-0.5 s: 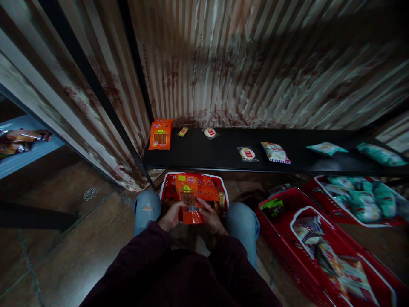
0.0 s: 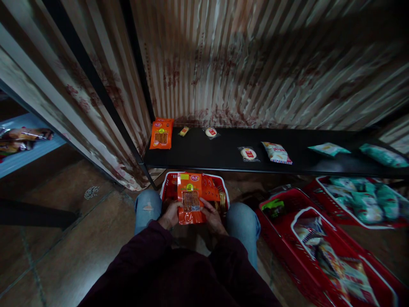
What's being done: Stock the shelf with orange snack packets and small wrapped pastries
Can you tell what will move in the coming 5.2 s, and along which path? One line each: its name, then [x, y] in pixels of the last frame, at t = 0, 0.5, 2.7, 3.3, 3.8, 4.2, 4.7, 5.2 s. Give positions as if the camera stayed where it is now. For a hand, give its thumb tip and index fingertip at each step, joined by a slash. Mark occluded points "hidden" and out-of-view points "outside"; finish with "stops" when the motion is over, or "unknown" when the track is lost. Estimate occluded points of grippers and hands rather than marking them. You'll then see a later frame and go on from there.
orange snack packet: [190, 199] [197, 207] [186, 189] [179, 174] [175, 163] [171, 156] [167, 148] [164, 143]
left hand: [184, 208]/[186, 202] [190, 204]/[193, 200] [174, 193]/[176, 191] [168, 181]/[169, 176] [164, 171]/[165, 166] [160, 163]/[160, 158] [156, 156]/[157, 152] [153, 151]/[154, 146]
right hand: [201, 207]/[201, 199] [198, 209]/[194, 202] [195, 196]/[195, 191] [186, 179]/[187, 176] [181, 169]/[182, 166] [176, 162]/[177, 158] [174, 154]/[174, 152] [171, 149]/[172, 147]

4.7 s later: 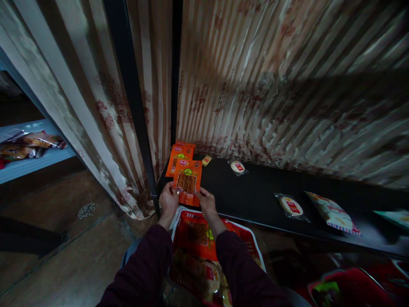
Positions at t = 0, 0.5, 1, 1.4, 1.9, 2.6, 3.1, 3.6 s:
orange snack packet: [187, 182] [184, 173] [181, 166] [181, 164] stops
left hand: [173, 189]/[174, 183] [169, 182]/[172, 176] [168, 178]/[170, 172] [167, 176]/[168, 169] [168, 175]/[172, 169] [176, 176]/[178, 171] [178, 178]/[177, 171] [183, 181]/[186, 175]
right hand: [195, 191]/[195, 187] [191, 182]/[192, 179] [188, 174]/[188, 172] [188, 171]/[188, 169] [188, 172]/[188, 170] [189, 170]/[193, 164] [188, 171]/[188, 165] [190, 187]/[191, 180]

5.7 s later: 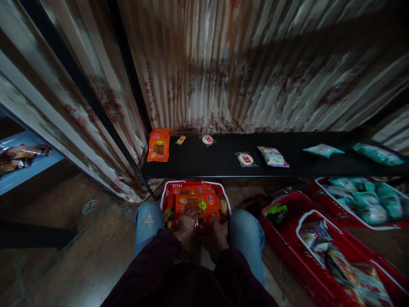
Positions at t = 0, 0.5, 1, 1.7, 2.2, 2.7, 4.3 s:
orange snack packet: [195, 202] [198, 203] [204, 208] [200, 204] [200, 202] [198, 199] [192, 204]
left hand: [197, 220]/[203, 219] [190, 215]/[193, 209] [186, 206]/[185, 201] [188, 210]/[187, 204] [189, 211]/[187, 205] [198, 210]/[194, 198] [182, 198]/[188, 198]

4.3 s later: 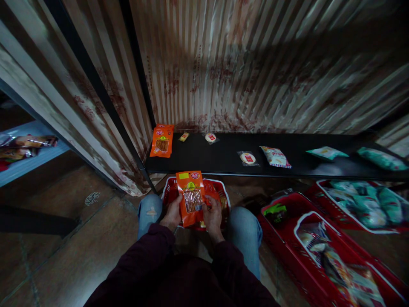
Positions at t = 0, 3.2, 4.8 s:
orange snack packet: [192, 199] [181, 181] [167, 152]
left hand: [183, 193]/[189, 193] [170, 185]/[173, 185] [157, 160]/[157, 155]
right hand: [204, 203]/[204, 197] [187, 190]/[186, 189] [173, 158]/[173, 158]

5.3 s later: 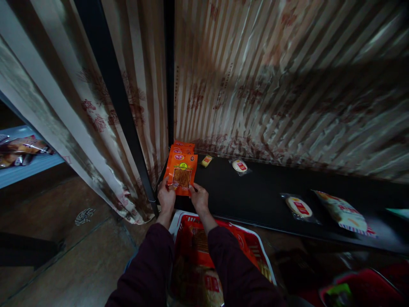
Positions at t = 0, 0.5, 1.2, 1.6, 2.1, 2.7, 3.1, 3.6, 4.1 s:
orange snack packet: [182, 174] [180, 168] stops
left hand: [169, 186]/[169, 177] [169, 184]/[172, 176] [172, 183]/[173, 177] [179, 183]/[178, 176] [177, 185]/[178, 175] [179, 184]/[179, 176] stops
right hand: [190, 185]/[187, 183] [188, 180]/[185, 179] [188, 180]/[187, 176] [188, 180]/[192, 172] [183, 180]/[182, 171] [187, 189]/[185, 180] [186, 188]/[186, 178] [189, 179]/[186, 174] [188, 185]/[188, 176]

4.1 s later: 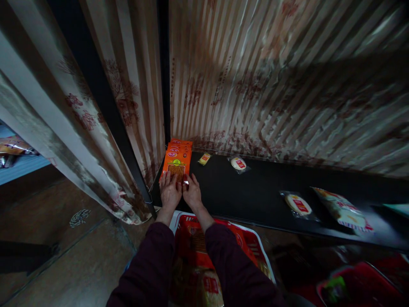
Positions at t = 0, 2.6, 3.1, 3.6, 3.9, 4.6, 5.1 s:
orange snack packet: [176, 167] [179, 176] stops
orange snack packet: [199, 241] [242, 283] [237, 280] [239, 272] [240, 271] [243, 274] [245, 279]
left hand: [177, 183]/[176, 176] [221, 282]/[216, 261] [215, 276]/[216, 274] [213, 270]/[215, 267] [214, 270]/[212, 259] [219, 274]/[216, 259] [244, 290]/[227, 260]
right hand: [186, 185]/[186, 175] [255, 282]/[254, 280] [257, 299]/[251, 284] [263, 306]/[254, 283] outside/[256, 285] outside/[259, 286] outside/[251, 289]

